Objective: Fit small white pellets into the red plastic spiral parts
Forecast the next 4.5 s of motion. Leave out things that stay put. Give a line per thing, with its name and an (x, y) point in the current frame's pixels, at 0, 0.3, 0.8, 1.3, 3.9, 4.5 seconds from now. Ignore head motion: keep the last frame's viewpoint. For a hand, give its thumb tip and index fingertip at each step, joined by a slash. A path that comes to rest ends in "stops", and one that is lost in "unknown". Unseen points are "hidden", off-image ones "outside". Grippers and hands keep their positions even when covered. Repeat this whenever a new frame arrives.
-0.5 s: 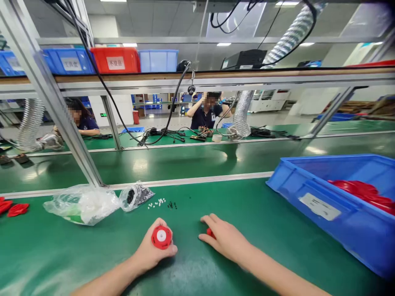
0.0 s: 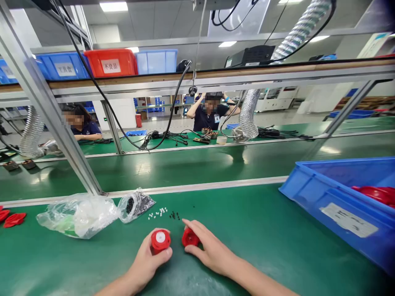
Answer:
round red plastic part with white center: (160, 240) (162, 253) (166, 259) (168, 256) hidden hidden
red plastic spiral part: (190, 238) (193, 241) (191, 234) (180, 238) hidden hidden
left hand: (171, 250)/(166, 234) (180, 262)/(171, 256) (181, 272)/(170, 262) (181, 271)/(174, 260) (183, 262)/(179, 263) (181, 268)/(181, 271)
right hand: (188, 248)/(181, 222) (187, 244)/(187, 234) (187, 230)/(183, 233) (187, 252)/(179, 229) (282, 181)/(277, 178) (175, 229)/(173, 204)

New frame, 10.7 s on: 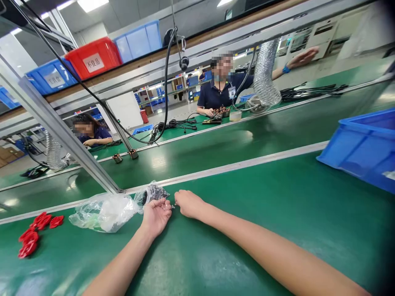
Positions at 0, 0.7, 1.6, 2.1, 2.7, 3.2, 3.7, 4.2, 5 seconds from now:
bunch of small white pellets: (173, 206) (175, 206) (174, 215) (173, 221) (178, 227) (183, 232) (180, 233) (185, 235) (192, 239)
left hand: (164, 201)/(162, 201) (161, 196)/(163, 204) (165, 198)/(168, 208) (173, 207)/(178, 215) (195, 235)/(189, 241) (189, 215)/(188, 227) (189, 218)/(184, 228) (209, 271)/(199, 275) (194, 225)/(199, 235)
right hand: (182, 205)/(178, 204) (181, 211)/(177, 203) (181, 206)/(179, 205) (165, 204)/(164, 204) (165, 204)/(166, 205) (177, 201)/(178, 204) (189, 192)/(191, 193) (184, 199)/(187, 199) (183, 229)/(182, 229)

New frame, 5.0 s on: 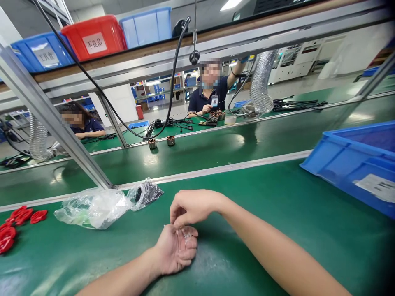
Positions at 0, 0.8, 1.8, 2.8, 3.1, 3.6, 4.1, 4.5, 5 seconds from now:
bunch of small white pellets: (186, 236) (190, 265) hidden hidden hidden hidden hidden hidden hidden
large clear bag of white and green parts: (93, 208) (93, 208) hidden (96, 215) (86, 217) stops
left hand: (187, 222)/(192, 233) (200, 257)/(195, 265) unknown
right hand: (178, 226)/(177, 226) (168, 224)/(163, 213) (159, 200)/(160, 206) (139, 203)/(136, 205) (149, 178)/(146, 182) (150, 194)/(146, 197) (150, 194)/(150, 192) (153, 182)/(153, 177) (151, 187)/(150, 169)

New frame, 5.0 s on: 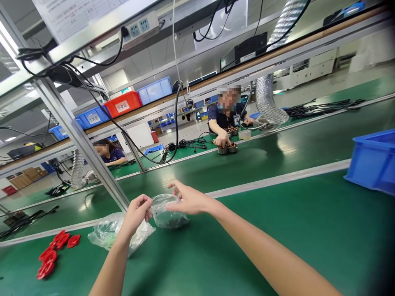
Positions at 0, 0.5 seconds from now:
small clear bag of black pellets: (168, 212) (176, 211)
left hand: (154, 199)/(150, 206) (172, 210)/(166, 203)
right hand: (170, 210)/(167, 191) (171, 191)/(174, 195)

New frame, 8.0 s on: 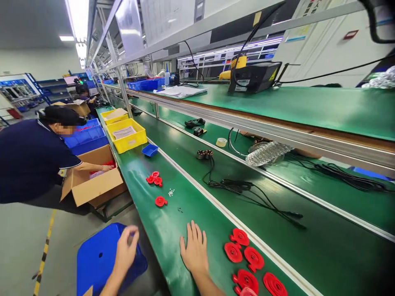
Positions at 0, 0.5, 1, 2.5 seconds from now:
bunch of red plastic spiral parts: (154, 178) (157, 176) (146, 176) (179, 231)
left hand: (140, 230)/(140, 228) (164, 179)/(160, 171) (150, 180)/(146, 173) (185, 229)/(184, 226)

